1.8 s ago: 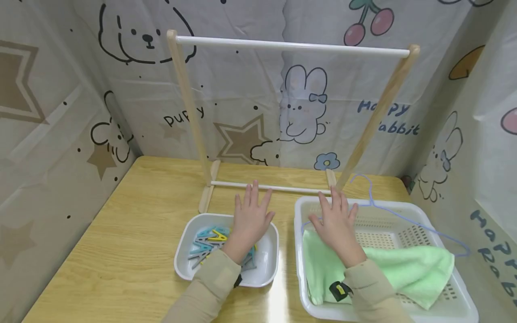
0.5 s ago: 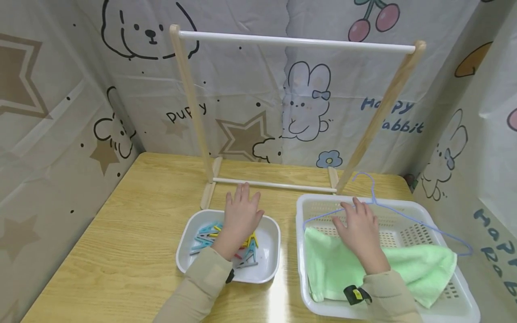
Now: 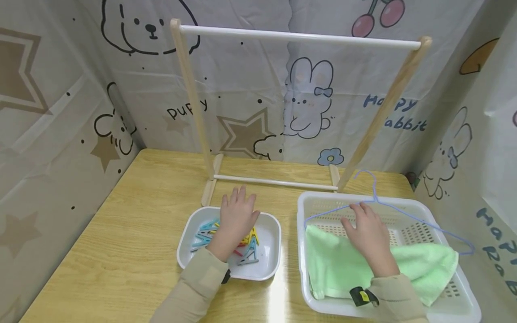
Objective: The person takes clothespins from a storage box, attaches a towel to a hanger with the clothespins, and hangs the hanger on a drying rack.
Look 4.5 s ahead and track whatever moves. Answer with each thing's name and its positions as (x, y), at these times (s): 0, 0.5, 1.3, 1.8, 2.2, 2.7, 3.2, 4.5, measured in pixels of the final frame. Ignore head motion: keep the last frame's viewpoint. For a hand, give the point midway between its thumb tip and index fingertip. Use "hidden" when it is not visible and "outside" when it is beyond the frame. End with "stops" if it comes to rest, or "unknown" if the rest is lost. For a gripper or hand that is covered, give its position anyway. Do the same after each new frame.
left hand: (252, 203) (247, 213) (237, 224) (237, 228) (237, 231) (243, 250) (246, 254) (248, 251)
right hand: (338, 209) (345, 212) (357, 220) (366, 222) (375, 223) (390, 226) (402, 231) (420, 251)

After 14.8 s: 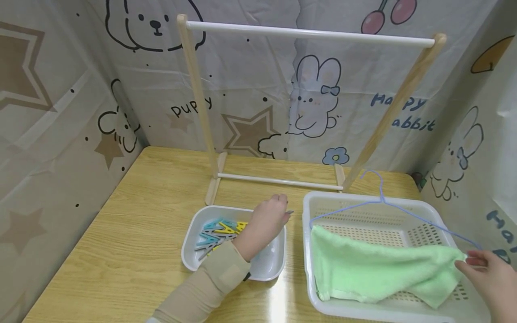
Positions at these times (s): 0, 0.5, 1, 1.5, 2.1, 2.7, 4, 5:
gray clothespin: (289, 213) (291, 212) (294, 211) (298, 209) (302, 210) (305, 211) (311, 214) (310, 215)
left hand: (281, 209) (283, 208) (287, 208) (291, 209) (296, 212) (297, 212) (307, 217) (305, 217)
right hand: (450, 253) (448, 246) (441, 235) (432, 229) (417, 222) (407, 217) (389, 210) (381, 209)

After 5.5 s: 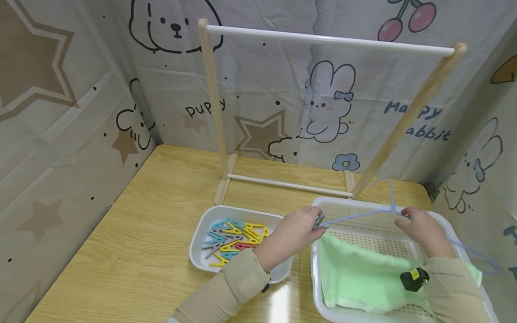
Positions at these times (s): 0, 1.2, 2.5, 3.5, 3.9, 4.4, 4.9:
light blue wire hanger: (393, 212) (398, 210) (412, 208) (422, 209) (425, 208) (436, 204) (440, 200)
light green towel: (389, 280) (390, 283) (390, 281) (394, 276) (395, 271) (400, 263) (404, 255)
right hand: (388, 216) (388, 213) (399, 211) (412, 214) (416, 211) (427, 207) (430, 201)

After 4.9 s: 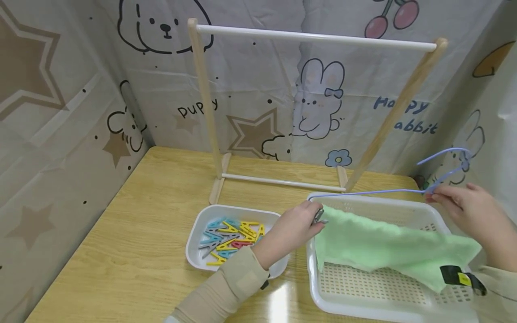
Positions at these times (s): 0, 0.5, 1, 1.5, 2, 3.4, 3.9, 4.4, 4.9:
light blue wire hanger: (427, 191) (435, 188) (440, 189) (443, 192) (443, 194) (440, 196) stops
light green towel: (395, 246) (398, 240) stops
gray clothespin: (318, 215) (317, 213) (318, 209) (318, 207) (319, 206) (321, 207) (319, 207) (319, 204) (318, 198)
left hand: (316, 216) (315, 214) (315, 208) (316, 205) (316, 204) (316, 203) (314, 202) (311, 200) (310, 196)
right hand: (418, 192) (426, 190) (432, 192) (431, 191) (434, 194) (433, 196) (432, 197) stops

